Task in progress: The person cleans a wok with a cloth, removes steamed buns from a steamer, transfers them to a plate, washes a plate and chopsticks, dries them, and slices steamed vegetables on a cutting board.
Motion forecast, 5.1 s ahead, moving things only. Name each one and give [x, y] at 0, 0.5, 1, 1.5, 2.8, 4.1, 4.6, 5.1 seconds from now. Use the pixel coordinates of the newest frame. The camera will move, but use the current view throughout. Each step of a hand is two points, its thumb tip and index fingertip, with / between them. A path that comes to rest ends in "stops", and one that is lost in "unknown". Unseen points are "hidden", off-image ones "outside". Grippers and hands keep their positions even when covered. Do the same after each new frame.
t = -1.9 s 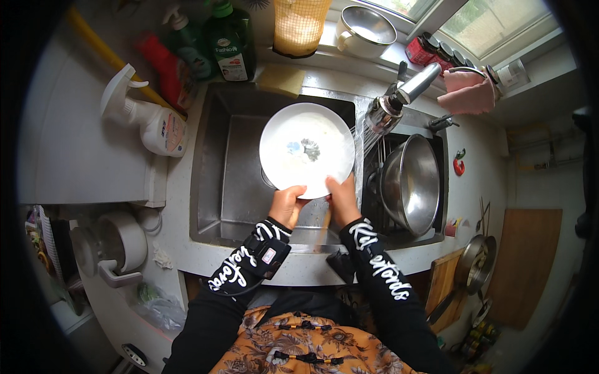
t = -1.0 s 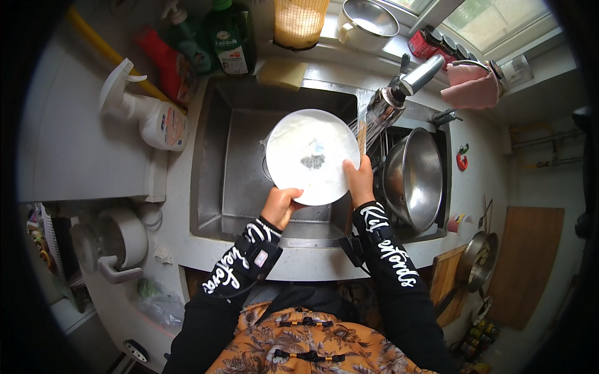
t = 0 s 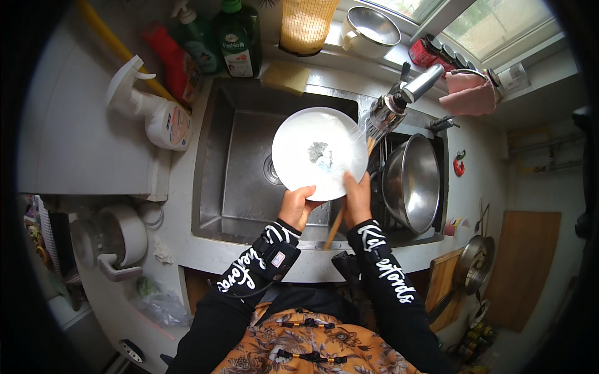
white plate with blue-gray flower print: [319, 153] [329, 154] [313, 159] [281, 158] [206, 367] [176, 367] stops
wooden chopsticks: [351, 192] [423, 133] [420, 76] [430, 105] [171, 319] [130, 309] outside outside
pink chopsticks: hidden hidden hidden hidden [149, 328] [124, 324] outside outside
dark gray cloth: hidden hidden hidden hidden [192, 373] [190, 365] outside outside
left hand: [313, 181]/[319, 175] [312, 179]/[318, 171] [298, 185]/[300, 179] [256, 189]/[252, 170] [222, 366]/[218, 357] [197, 366]/[187, 370] outside outside
right hand: [347, 172]/[352, 165] [423, 111]/[422, 104] [411, 70]/[408, 65] [430, 80]/[425, 77] [182, 327]/[175, 319] [132, 314]/[133, 310] outside outside

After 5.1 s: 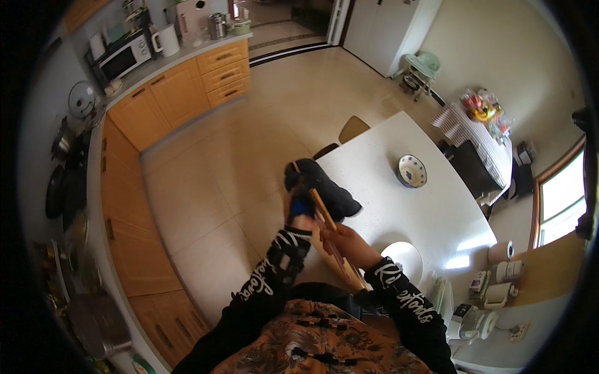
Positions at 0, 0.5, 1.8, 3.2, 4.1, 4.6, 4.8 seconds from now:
wooden chopsticks: [331, 227] [260, 171] [143, 99] [129, 65] [131, 58] stops
pink chopsticks: [326, 234] [251, 179] [147, 104] [125, 63] [128, 59] stops
dark gray cloth: [318, 189] [201, 173] [146, 116] [111, 80] [114, 68] [125, 58] [120, 57]
left hand: [300, 185]/[308, 177] [187, 176]/[197, 159] [145, 115]/[147, 111] [105, 82]/[108, 78] [108, 69]/[112, 66] [121, 57]/[123, 57] [115, 57]/[121, 54]
right hand: [324, 228]/[322, 238] [252, 173]/[251, 185] [145, 101]/[144, 100] [136, 61]/[140, 63] [136, 54]/[140, 56] [131, 63]/[133, 65] [133, 59]/[135, 62]

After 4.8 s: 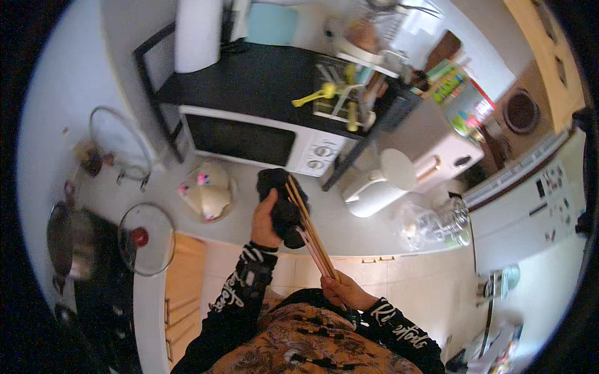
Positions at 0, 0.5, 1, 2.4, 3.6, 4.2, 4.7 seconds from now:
wooden chopsticks: [313, 236] [332, 243] [345, 247] [474, 70] [467, 51] [455, 46] [432, 61]
pink chopsticks: [310, 245] [330, 247] [338, 250] [465, 59] [457, 49] [448, 42] [424, 56]
dark gray cloth: [283, 204] [341, 221] [320, 193] [365, 190] [359, 199] [356, 199] [362, 194]
left hand: [268, 191]/[286, 188] [325, 198]/[332, 195] [319, 182]/[322, 180] [362, 171]/[368, 172] [363, 188]/[361, 182] [358, 185]/[357, 183] [361, 184]/[364, 184]
right hand: [325, 282]/[324, 284] [331, 276]/[329, 255] [344, 277]/[346, 276] [451, 59]/[441, 64] [450, 46]/[443, 49] [436, 46]/[430, 42] [419, 121]/[425, 108]

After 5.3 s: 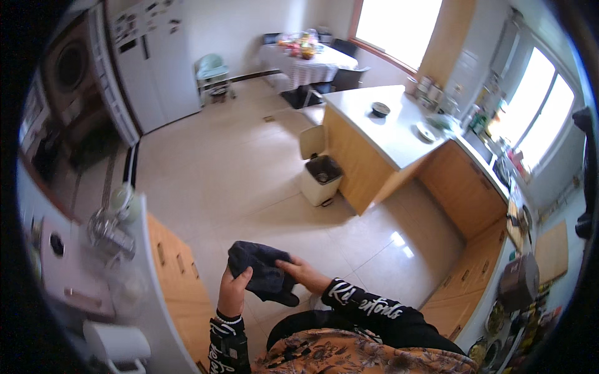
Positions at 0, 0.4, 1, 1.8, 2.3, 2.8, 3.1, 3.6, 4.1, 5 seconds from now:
dark gray cloth: [264, 269] [315, 207] [375, 186] [361, 150] [313, 107] [304, 131] [313, 105] [296, 116] [320, 124] [332, 204]
bowl with blue dotted pattern: [380, 109] [380, 109] [380, 109] [336, 103] [305, 111] [298, 88] [296, 88] [307, 101] [296, 90] [363, 169]
left hand: [247, 267]/[250, 256] [298, 200]/[303, 194] [344, 125]/[342, 131] [321, 116]/[323, 119] [305, 106]/[304, 104] [296, 94]/[295, 86] [292, 94]/[293, 91] [301, 97]/[304, 94] [289, 87]/[291, 86] [358, 143]/[366, 151]
right hand: [279, 261]/[272, 261] [342, 206]/[326, 206] [390, 182]/[380, 185] [376, 146]/[367, 151] [314, 114]/[313, 106] [303, 122]/[303, 128] [318, 97]/[317, 100] [297, 110]/[297, 110] [326, 117]/[325, 119] [354, 209]/[352, 207]

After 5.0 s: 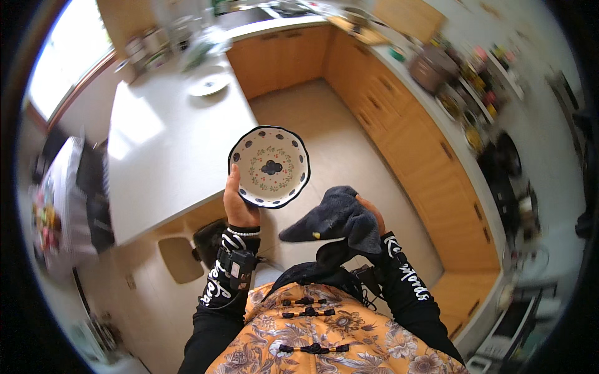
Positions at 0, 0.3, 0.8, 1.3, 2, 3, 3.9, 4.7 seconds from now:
dark gray cloth: [337, 223] [400, 214] [449, 217] [467, 264] [467, 281] [413, 137] [311, 94] [239, 109]
bowl with blue dotted pattern: [270, 166] [362, 157] [443, 172] [478, 239] [481, 258] hidden hidden hidden
left hand: [235, 167]/[246, 156] [335, 150]/[343, 146] [433, 157]/[432, 165] [471, 231]/[468, 232] [473, 250]/[471, 247] [404, 135]/[402, 129] [299, 99]/[293, 94] [202, 144]/[202, 141]
right hand: [357, 195]/[337, 195] [410, 204]/[397, 198] [443, 173]/[436, 171] [476, 257]/[472, 256] [474, 269]/[473, 271] [412, 141]/[407, 141] [307, 96]/[303, 96] [237, 96]/[230, 105]

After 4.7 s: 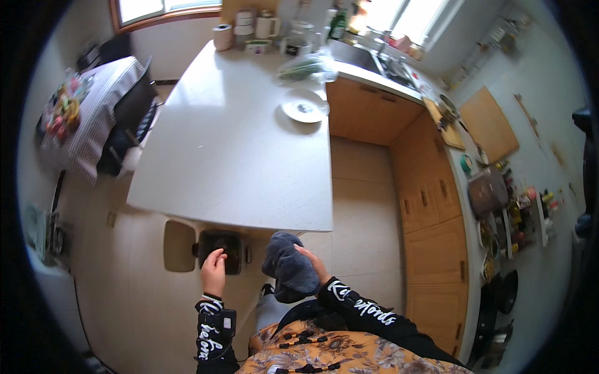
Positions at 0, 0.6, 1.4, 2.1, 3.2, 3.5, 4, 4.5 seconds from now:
white plate with blue-gray flower print: [304, 107] [304, 107] [304, 107] [453, 116] [466, 157] [465, 161] [474, 145] [474, 145]
dark gray cloth: [289, 267] [425, 211] [453, 147] [461, 168] [472, 171] [473, 166] hidden hidden
left hand: [220, 260]/[221, 253] [280, 147]/[276, 149] [287, 121]/[279, 126] [435, 111]/[434, 112] [451, 156]/[450, 156] [453, 162]/[451, 161] [456, 143]/[456, 148] [447, 103]/[448, 105]
right hand: [295, 246]/[279, 249] [430, 199]/[413, 196] [459, 150]/[449, 144] [466, 172]/[460, 170] [463, 175]/[468, 175] [467, 174]/[473, 174] [469, 138]/[469, 141] [471, 130]/[470, 132]

